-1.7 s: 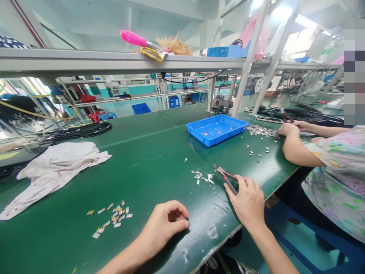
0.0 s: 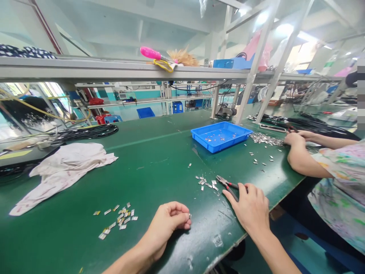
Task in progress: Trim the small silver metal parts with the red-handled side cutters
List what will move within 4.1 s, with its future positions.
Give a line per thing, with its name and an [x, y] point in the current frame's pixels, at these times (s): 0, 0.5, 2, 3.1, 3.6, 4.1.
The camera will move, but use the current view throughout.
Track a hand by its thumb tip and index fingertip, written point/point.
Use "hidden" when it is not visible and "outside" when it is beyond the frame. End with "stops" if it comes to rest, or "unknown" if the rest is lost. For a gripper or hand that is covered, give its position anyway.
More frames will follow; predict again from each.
red-handled side cutters: [230, 186] [232, 191] [232, 191] [230, 191] [236, 184] [241, 189]
left hand: [192, 216]/[189, 215] [191, 213]/[186, 214] [193, 219]/[193, 221] [191, 219]/[188, 213] [189, 221]/[188, 212] [191, 217]/[190, 209]
right hand: [227, 191]/[239, 185] [198, 212]/[195, 218] [194, 215]/[193, 221] [228, 209]/[232, 204] [241, 197]/[246, 196] [250, 206]/[247, 205]

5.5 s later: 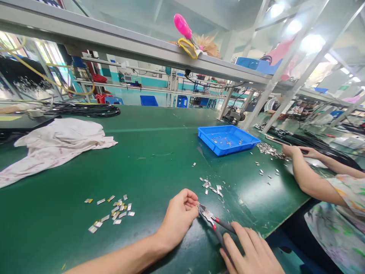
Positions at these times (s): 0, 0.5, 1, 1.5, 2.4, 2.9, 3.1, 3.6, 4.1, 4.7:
right hand: [230, 245]/[227, 237] [233, 249]/[227, 238] [232, 246]/[229, 238] [232, 245]/[228, 239] [232, 243]/[229, 239] [231, 243]/[229, 241] [230, 245]/[227, 243] [230, 246]/[227, 244] [229, 247]/[228, 246] [230, 245]/[230, 246]

